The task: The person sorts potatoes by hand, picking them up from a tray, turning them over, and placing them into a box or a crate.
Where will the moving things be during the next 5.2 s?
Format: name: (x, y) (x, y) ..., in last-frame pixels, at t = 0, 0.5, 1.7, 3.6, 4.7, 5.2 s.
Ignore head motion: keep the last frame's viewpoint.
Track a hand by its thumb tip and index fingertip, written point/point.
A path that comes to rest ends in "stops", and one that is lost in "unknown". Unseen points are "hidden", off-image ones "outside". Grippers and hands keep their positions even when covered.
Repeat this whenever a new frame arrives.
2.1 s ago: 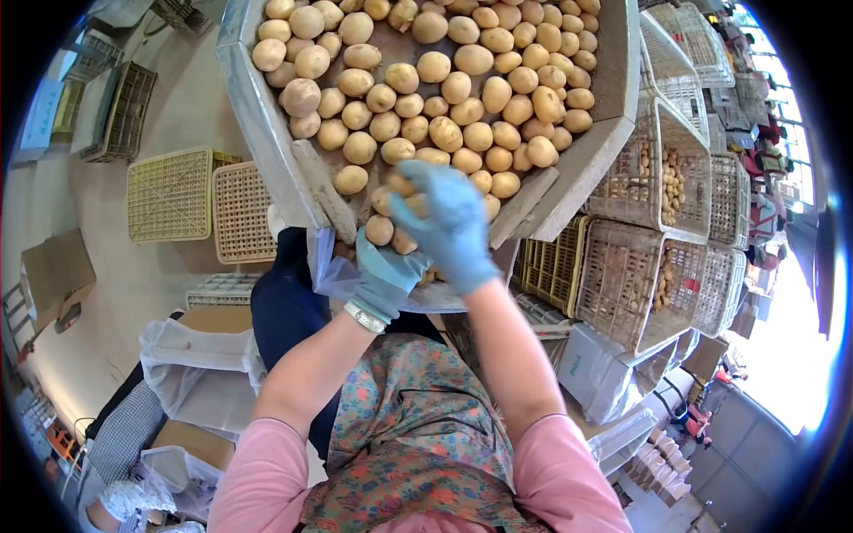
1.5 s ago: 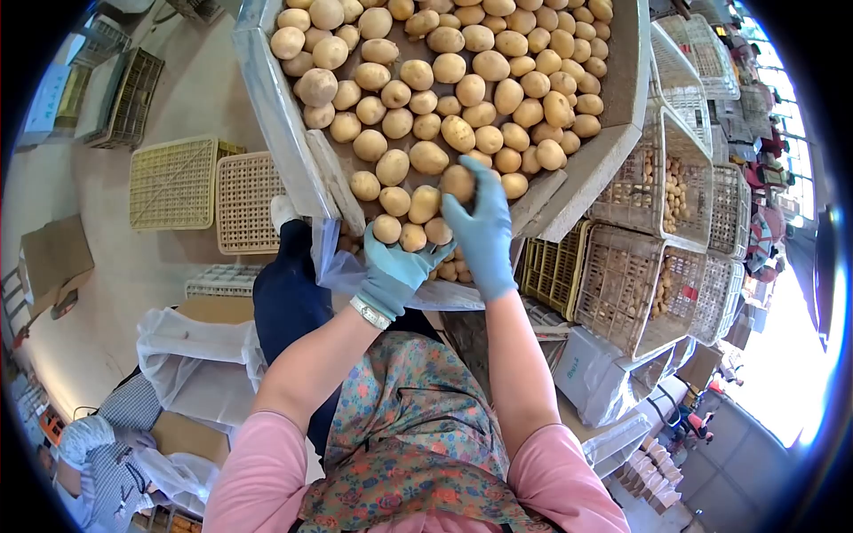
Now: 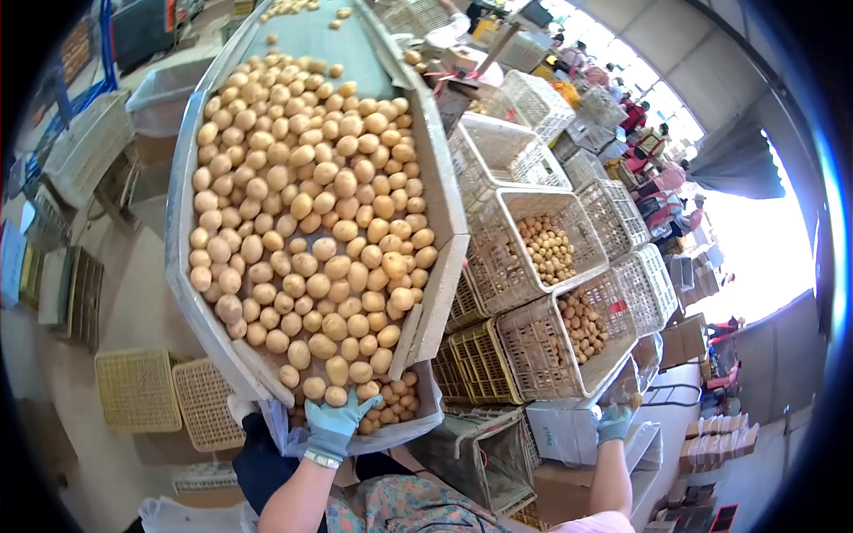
left hand: (313, 384)/(341, 361) (312, 390)/(336, 366) (298, 390)/(328, 368) (348, 398)/(326, 385) (299, 388)/(315, 367) (309, 393)/(320, 372)
right hand: (614, 399)/(610, 402) (347, 322)/(357, 307) (336, 366)/(328, 347) (348, 371)/(345, 349) (411, 348)/(406, 330) (365, 376)/(357, 353)

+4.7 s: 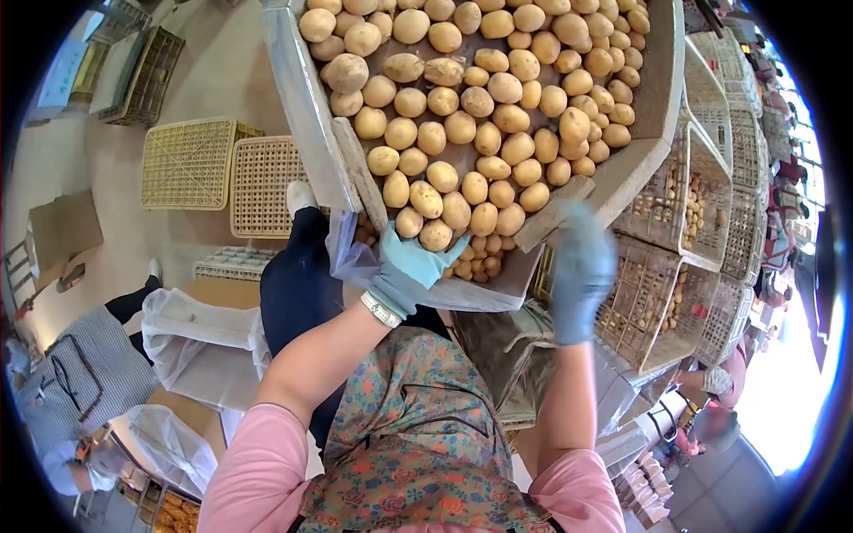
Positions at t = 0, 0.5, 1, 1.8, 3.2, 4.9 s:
blemished oval yellow potato: (425, 199) (425, 199) (432, 221) (465, 268) (477, 304) (481, 298)
left hand: (399, 208)/(431, 189) (411, 220)/(435, 198) (395, 210)/(426, 201) (393, 214)/(429, 207) (398, 208)/(443, 201) (400, 216)/(441, 213)
right hand: (572, 233)/(581, 210) (496, 233)/(504, 200) (484, 214)/(484, 184) (496, 247)/(454, 232) (444, 305)/(461, 273) (482, 314)/(483, 276)

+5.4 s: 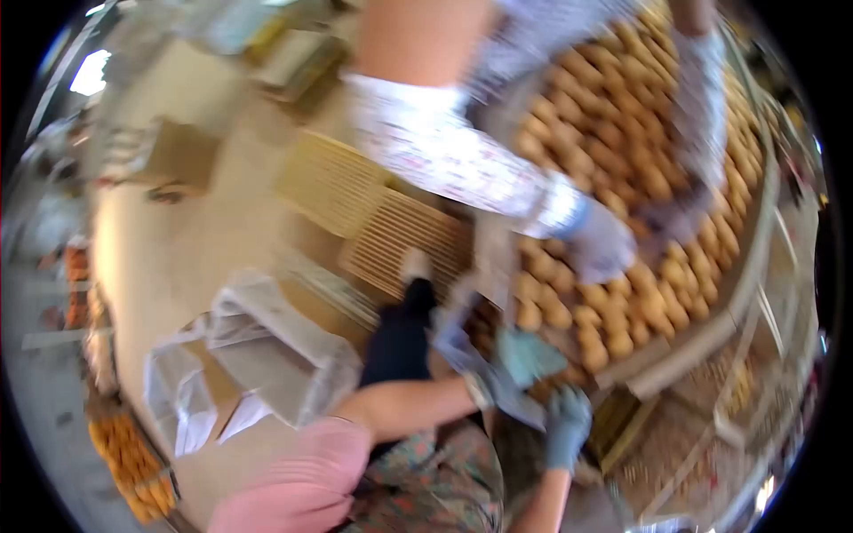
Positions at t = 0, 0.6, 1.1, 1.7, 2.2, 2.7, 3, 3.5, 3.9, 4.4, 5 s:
small tan potato: hidden hidden hidden hidden hidden hidden hidden (606, 458) (541, 406) (597, 461) hidden
left hand: (518, 317)/(556, 332) (515, 318)/(543, 319) (547, 351)/(548, 327) (508, 320)/(522, 319) (510, 319)/(544, 324) (517, 323)/(535, 324) (521, 315)/(553, 320) (527, 315)/(561, 320) (522, 314)/(556, 321) stops
right hand: (554, 394)/(558, 387) (556, 352)/(570, 329) (556, 373)/(567, 354) (554, 329)/(586, 299) (553, 253)/(562, 242) (627, 304)/(638, 292) (620, 289)/(621, 272) (595, 461)/(617, 446) (554, 371)/(565, 367) (624, 417)/(629, 401) (560, 321)/(562, 307)

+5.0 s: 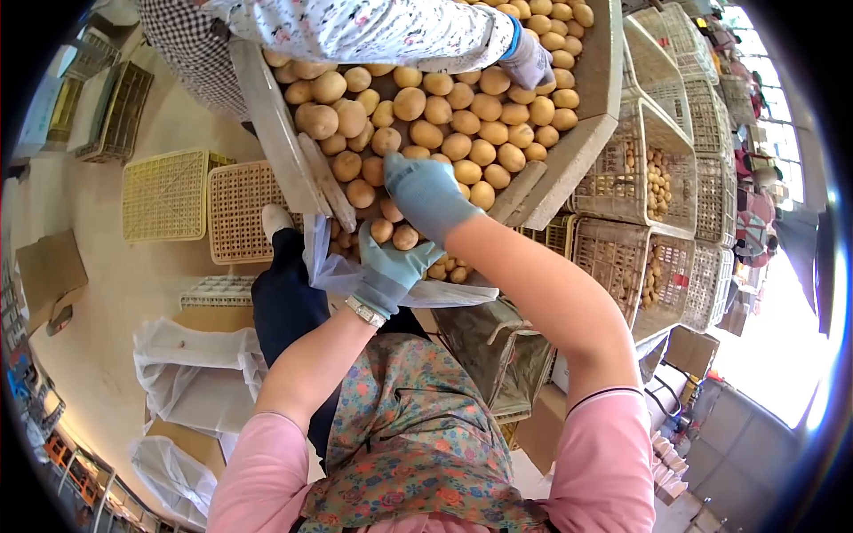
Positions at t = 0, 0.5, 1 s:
right hand: (408, 197)/(404, 182) (604, 315)/(601, 305) (527, 267)/(522, 243)

